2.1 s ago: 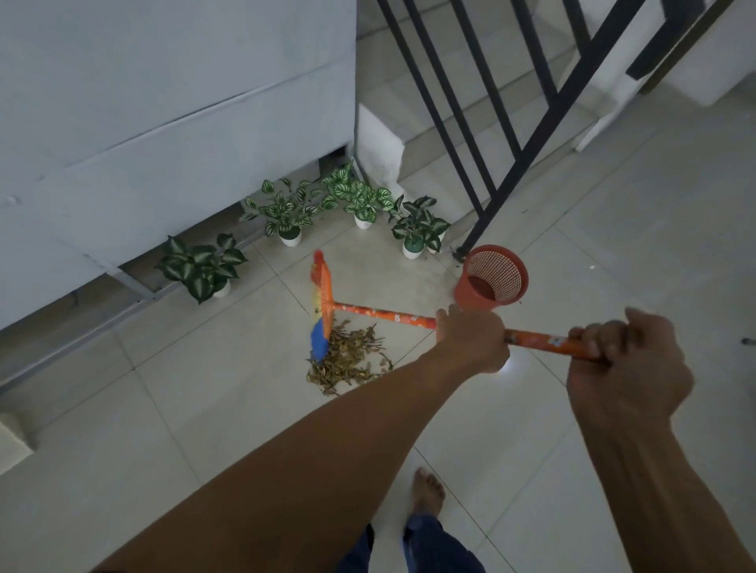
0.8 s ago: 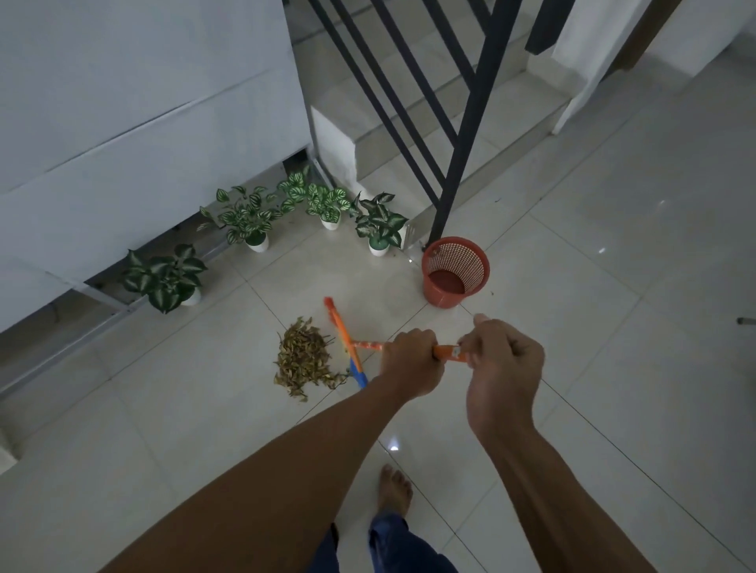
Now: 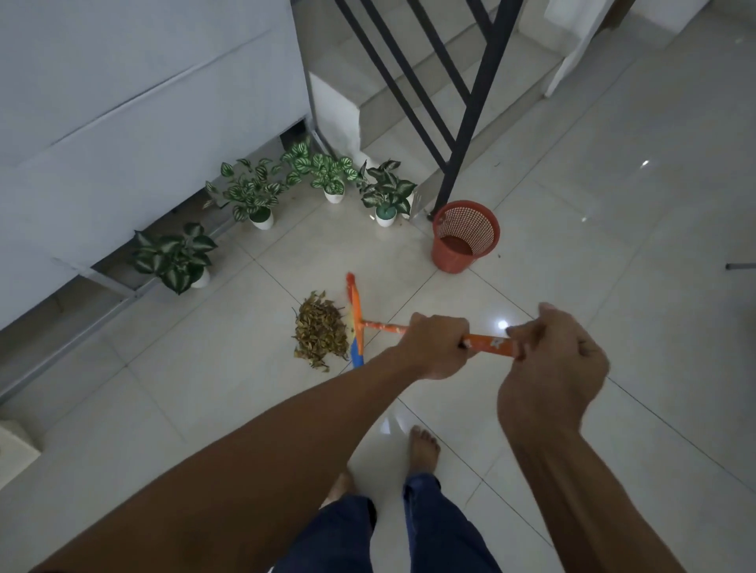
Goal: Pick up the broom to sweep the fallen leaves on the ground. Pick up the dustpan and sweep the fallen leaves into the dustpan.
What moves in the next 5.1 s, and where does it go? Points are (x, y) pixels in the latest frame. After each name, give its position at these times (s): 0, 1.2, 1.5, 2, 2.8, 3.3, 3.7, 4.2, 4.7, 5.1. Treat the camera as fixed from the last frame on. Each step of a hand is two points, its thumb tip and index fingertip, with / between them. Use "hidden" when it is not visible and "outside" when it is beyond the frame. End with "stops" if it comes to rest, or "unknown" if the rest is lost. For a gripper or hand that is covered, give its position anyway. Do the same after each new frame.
orange broom with floral handle: (390, 327) (333, 356) (275, 392) (335, 313) (361, 299) (342, 327) (181, 436) outside outside outside
left hand: (475, 340)/(459, 346) (432, 343)/(424, 353) (368, 342)/(367, 349) (389, 263)/(391, 269) (395, 243)/(402, 250) (372, 267)/(376, 284) (268, 310)/(272, 332) (10, 425)/outside outside outside
right hand: (541, 310)/(525, 336) (480, 317)/(459, 364) (396, 289)/(409, 334) (397, 194)/(428, 219) (408, 167)/(453, 182) (364, 206)/(406, 218) (205, 270)/(252, 281) outside outside outside

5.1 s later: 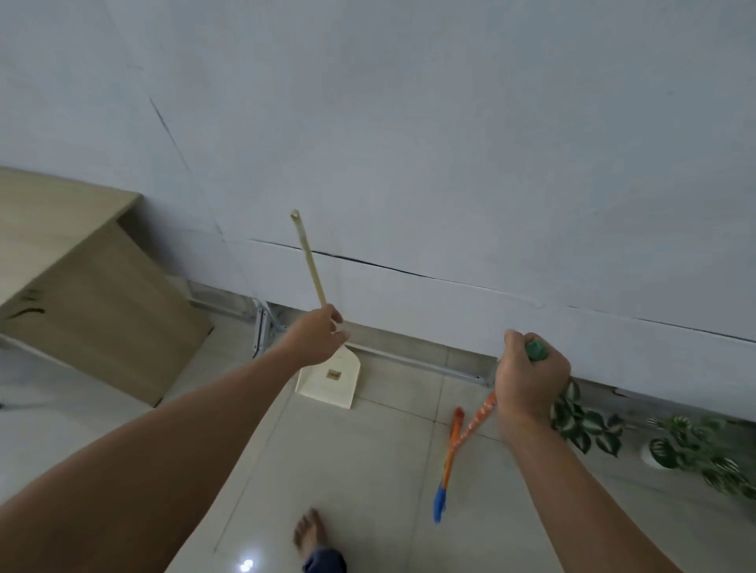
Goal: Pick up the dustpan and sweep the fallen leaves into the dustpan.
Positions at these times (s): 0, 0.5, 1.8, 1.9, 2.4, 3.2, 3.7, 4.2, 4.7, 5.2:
orange broom with floral handle: (474, 424) (385, 323) (438, 407) (466, 438) outside outside outside outside outside outside
cream long-handled dustpan: (330, 373) (330, 373) (338, 369) (357, 399) outside outside outside outside outside outside
left hand: (348, 333)/(337, 324) (304, 245)/(281, 236) (342, 262)/(332, 290) (352, 274)/(346, 299) (383, 397)/(395, 412) outside outside outside outside outside
right hand: (511, 341)/(513, 366) (429, 279)/(424, 293) (513, 363)/(506, 394) (552, 396)/(542, 431) outside outside outside outside outside outside

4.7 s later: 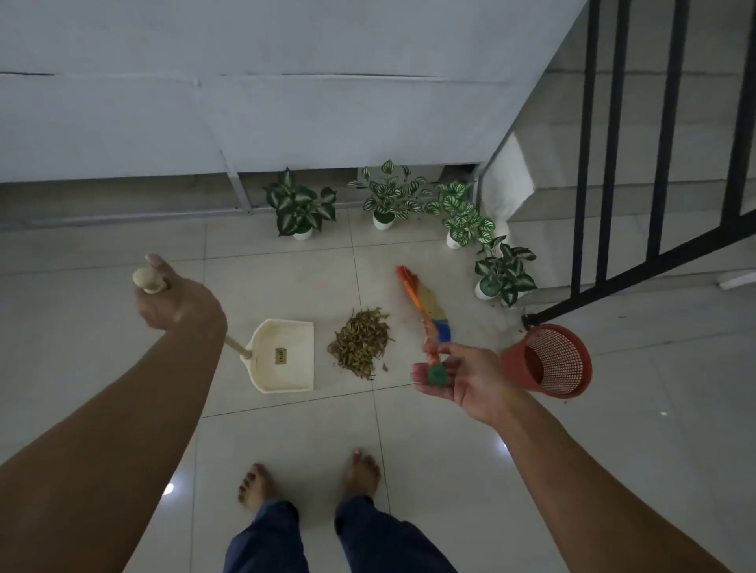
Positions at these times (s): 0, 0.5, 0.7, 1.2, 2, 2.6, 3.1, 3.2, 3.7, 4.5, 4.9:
orange broom with floral handle: (430, 334) (393, 362) (360, 390) (336, 389) (334, 419) (348, 430) (337, 435) (343, 429) (295, 444) (279, 438) (284, 417)
cream long-handled dustpan: (279, 354) (253, 365) (244, 370) (224, 372) (227, 376) stops
pile of dry fallen leaves: (361, 341) (361, 341) (361, 341) (289, 365) (281, 387) (290, 385) (268, 405) (268, 406) (255, 402) (220, 397) (226, 394)
left hand: (144, 254)/(166, 278) (158, 291)/(157, 301) (161, 289)/(160, 293) (148, 278)/(145, 282) (160, 286)/(154, 292) (163, 291)/(157, 297) (161, 297)/(155, 300) (160, 297)/(155, 301) (163, 296)/(158, 302) (160, 295)/(154, 297) (158, 296)/(152, 299)
right hand: (438, 363)/(424, 356) (414, 420)/(417, 415) (395, 452)/(396, 447) (361, 445)/(366, 439) (376, 499)/(385, 475) (368, 509)/(378, 497) (381, 541)/(393, 496) (382, 541)/(393, 507) (326, 547)/(337, 507) (323, 542)/(337, 492) (318, 517)/(326, 487)

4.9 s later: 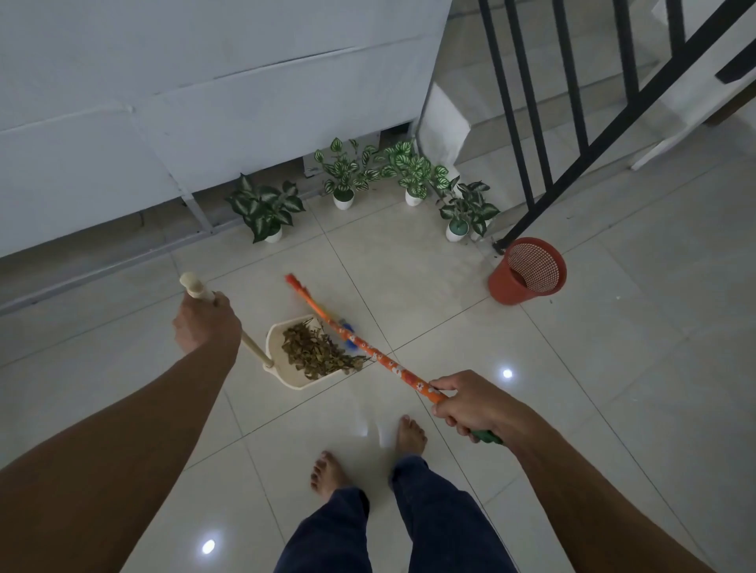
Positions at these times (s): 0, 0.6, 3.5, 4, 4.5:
orange broom with floral handle: (371, 351) (363, 311) (359, 461) (328, 517) (332, 506)
cream long-handled dustpan: (298, 352) (283, 372) hidden hidden (239, 499)
pile of dry fallen leaves: (315, 351) (298, 369) hidden hidden (248, 497)
left hand: (214, 296)/(206, 303) (161, 340)/(161, 350) unknown
right hand: (436, 407)/(426, 390) (444, 360)/(428, 344) (444, 536)/(430, 492) outside/(409, 563) outside/(389, 541)

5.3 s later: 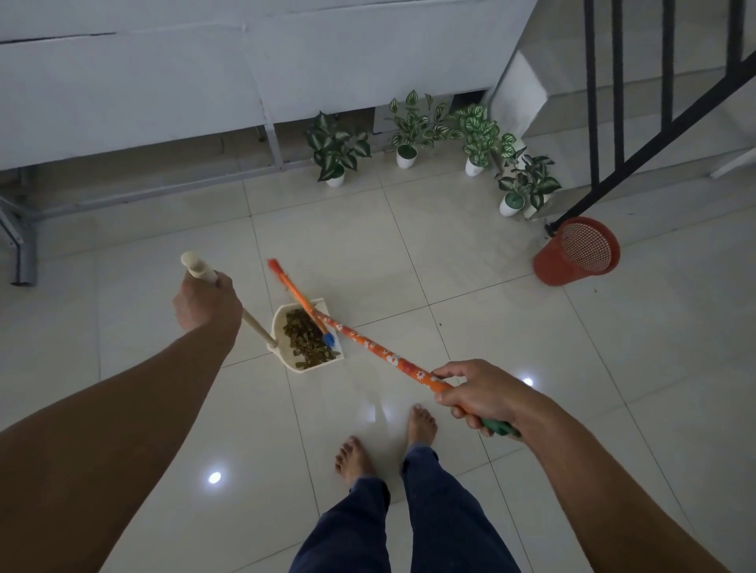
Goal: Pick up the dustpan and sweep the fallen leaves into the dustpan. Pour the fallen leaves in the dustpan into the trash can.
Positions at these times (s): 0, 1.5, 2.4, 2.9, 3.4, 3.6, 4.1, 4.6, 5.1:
orange broom with floral handle: (369, 345) (378, 320) (414, 310) (446, 290) (547, 265) (618, 261) outside outside outside
cream long-handled dustpan: (302, 337) hidden hidden hidden (416, 251) (469, 244) (704, 262) outside outside
pile of dry fallen leaves: (307, 339) hidden hidden hidden (386, 252) (413, 243) (512, 230) (591, 238) (598, 212)
right hand: (442, 396)/(430, 373) (465, 366)/(451, 344) (474, 362)/(465, 341) (492, 352)/(483, 345) (581, 330)/(570, 326) (644, 325)/(632, 320) outside outside outside

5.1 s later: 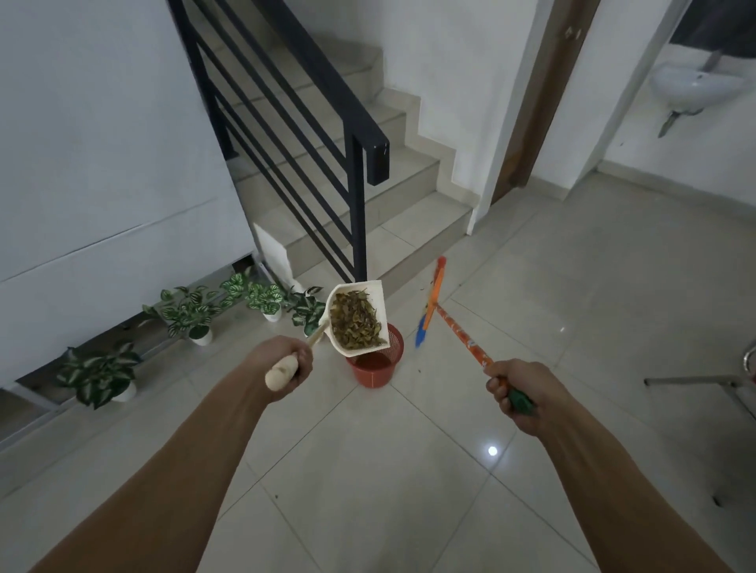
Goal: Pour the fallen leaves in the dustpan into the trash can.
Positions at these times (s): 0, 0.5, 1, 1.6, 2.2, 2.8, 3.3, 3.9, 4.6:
orange broom with floral handle: (457, 330) (485, 319) (494, 317) (511, 308) (528, 323) (540, 385) (568, 397) (512, 346) (534, 385)
cream long-handled dustpan: (353, 318) (403, 317) (406, 314) (413, 307) (431, 307) (368, 421) (413, 498) (456, 429) hidden
pile of dry fallen leaves: (356, 320) (369, 332) (364, 348) (369, 353) (378, 361) stops
left hand: (308, 353)/(307, 348) (376, 372)/(377, 368) (391, 364)/(393, 361) (403, 359)/(404, 357) (414, 366)/(415, 359) (313, 474)/(315, 469) (358, 519)/(363, 511) (412, 443)/(413, 438) unknown
right hand: (486, 375)/(481, 375) (517, 357)/(512, 357) (530, 350)/(525, 352) (547, 337)/(546, 339) (563, 353)/(560, 354) (580, 410)/(586, 408) (613, 428)/(611, 426) (532, 354)/(530, 352) (588, 399)/(586, 400)

